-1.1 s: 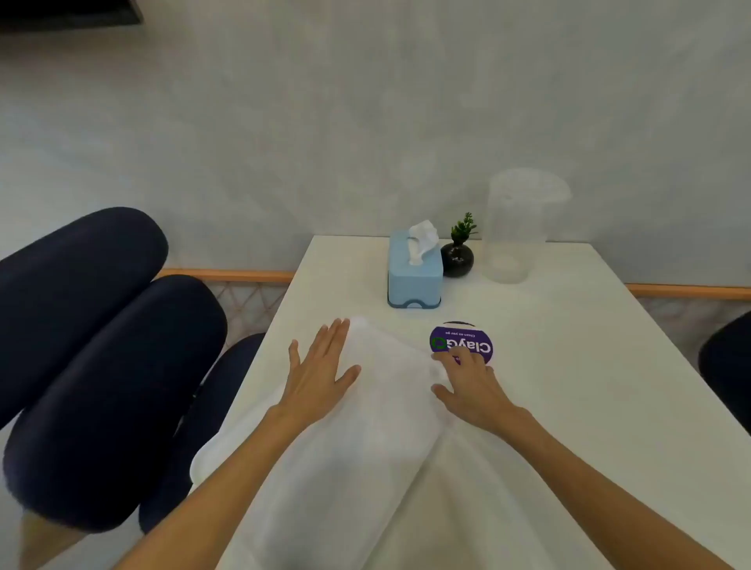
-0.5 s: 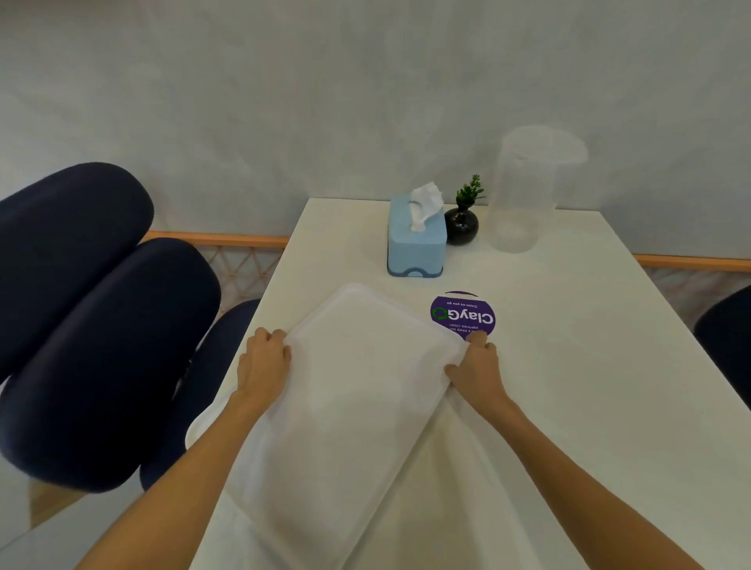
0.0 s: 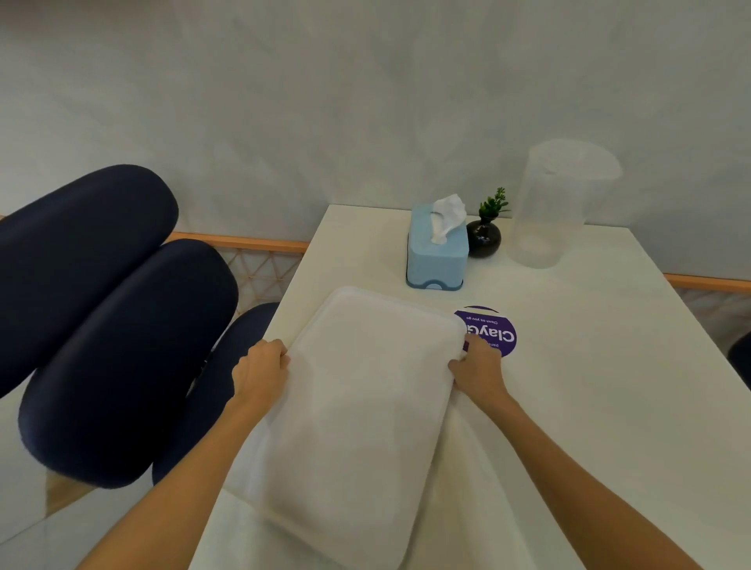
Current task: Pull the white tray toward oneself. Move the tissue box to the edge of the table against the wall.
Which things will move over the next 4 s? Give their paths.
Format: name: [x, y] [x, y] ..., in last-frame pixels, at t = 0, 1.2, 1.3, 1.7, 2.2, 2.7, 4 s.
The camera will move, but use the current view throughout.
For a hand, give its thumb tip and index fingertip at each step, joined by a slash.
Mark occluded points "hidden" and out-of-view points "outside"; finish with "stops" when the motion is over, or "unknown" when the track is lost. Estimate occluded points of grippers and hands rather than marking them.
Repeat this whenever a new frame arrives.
white tray: [352, 411] [342, 392] [343, 392] [352, 395] stops
light blue tissue box: [437, 249] [437, 249] [437, 249] [437, 249] [433, 240] [427, 237] [367, 216]
left hand: [282, 353]/[278, 357] [266, 347]/[265, 345] [273, 341]/[266, 331] [357, 258]/[348, 249] [421, 228]/[405, 235] [391, 196]/[379, 200] [332, 197]/[329, 207]
right hand: [455, 367]/[457, 349] [428, 325]/[434, 316] [431, 323]/[437, 310] [461, 281]/[464, 272] [452, 247]/[460, 238] [457, 242]/[473, 238] [395, 208]/[398, 201]

